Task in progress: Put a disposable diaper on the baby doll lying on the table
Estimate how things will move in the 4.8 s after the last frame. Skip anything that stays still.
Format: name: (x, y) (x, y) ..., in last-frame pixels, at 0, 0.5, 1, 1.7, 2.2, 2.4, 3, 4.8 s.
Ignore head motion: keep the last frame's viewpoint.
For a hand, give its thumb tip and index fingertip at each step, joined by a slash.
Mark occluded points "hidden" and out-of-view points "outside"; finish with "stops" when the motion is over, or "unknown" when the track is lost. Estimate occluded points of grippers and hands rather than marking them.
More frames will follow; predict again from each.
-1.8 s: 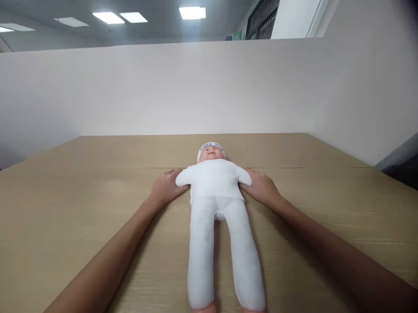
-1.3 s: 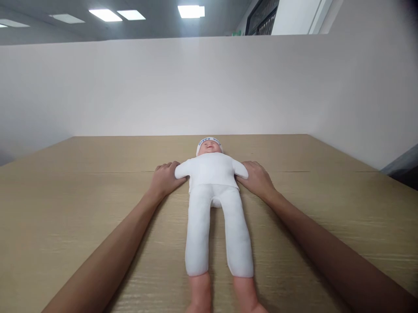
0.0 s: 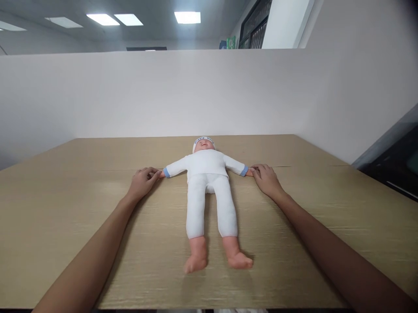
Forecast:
left hand: (160, 172)/(160, 174) (159, 172)/(160, 174) (159, 172)/(159, 173) (158, 171)/(159, 173) (167, 174)/(165, 169) (173, 176)/(170, 168) (172, 176)/(169, 168) unknown
right hand: (253, 170)/(251, 169) (256, 172)/(252, 169) (256, 172)/(253, 170) (258, 172)/(255, 171) (248, 172)/(249, 166) (242, 174)/(241, 167) (240, 174)/(241, 167) unknown

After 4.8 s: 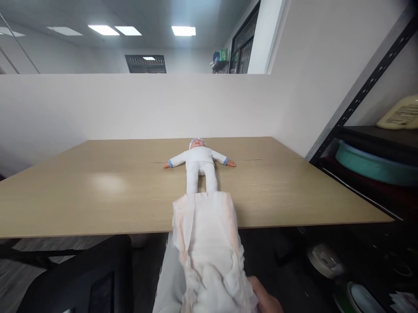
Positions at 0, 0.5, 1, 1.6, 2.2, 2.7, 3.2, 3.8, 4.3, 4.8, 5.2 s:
white disposable diaper: hidden (208, 253) (200, 239) (200, 241) (206, 222) (201, 204) (194, 183) (194, 183) (194, 183) (195, 167) (196, 162)

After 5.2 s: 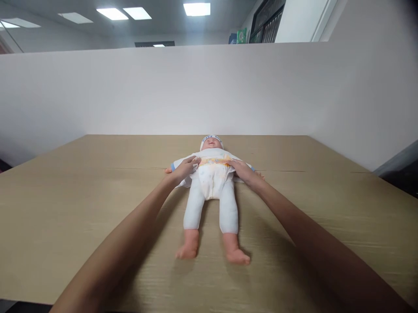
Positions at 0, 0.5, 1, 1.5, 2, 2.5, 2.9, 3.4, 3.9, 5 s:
white disposable diaper: (213, 177) (212, 189) (214, 191) (213, 191) (213, 189) (212, 190) (214, 187) (208, 191) stops
left hand: (204, 160)/(201, 165) (195, 156)/(196, 158) (239, 184)/(234, 179) (237, 190)/(235, 180) (236, 190)/(234, 173) (235, 188)/(233, 163) (204, 165)/(210, 158) (184, 190)/(174, 193) (191, 167)/(184, 178) (198, 167)/(195, 171)
right hand: (226, 159)/(224, 165) (243, 180)/(244, 178) (242, 191)/(249, 191) (249, 183)/(255, 193) (237, 172)/(242, 181) (229, 170)/(229, 178) (232, 192)/(224, 173) (201, 185)/(193, 183) unknown

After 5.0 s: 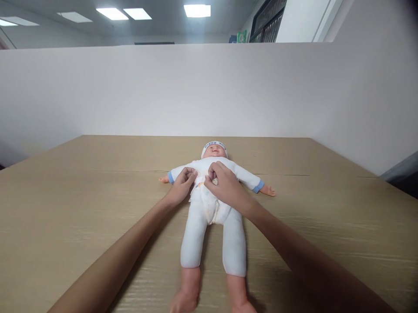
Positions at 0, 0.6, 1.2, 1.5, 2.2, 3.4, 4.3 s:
left hand: (199, 171)/(195, 175) (207, 232)/(200, 235) (207, 219)/(204, 222) (208, 219)/(202, 223) (208, 216)/(198, 209) (201, 206)/(196, 206) (187, 179)/(181, 171)
right hand: (210, 177)/(213, 178) (232, 237)/(228, 241) (223, 227)/(220, 223) (225, 233)/(219, 223) (227, 218)/(235, 215) (228, 219)/(230, 217) (240, 180)/(240, 169)

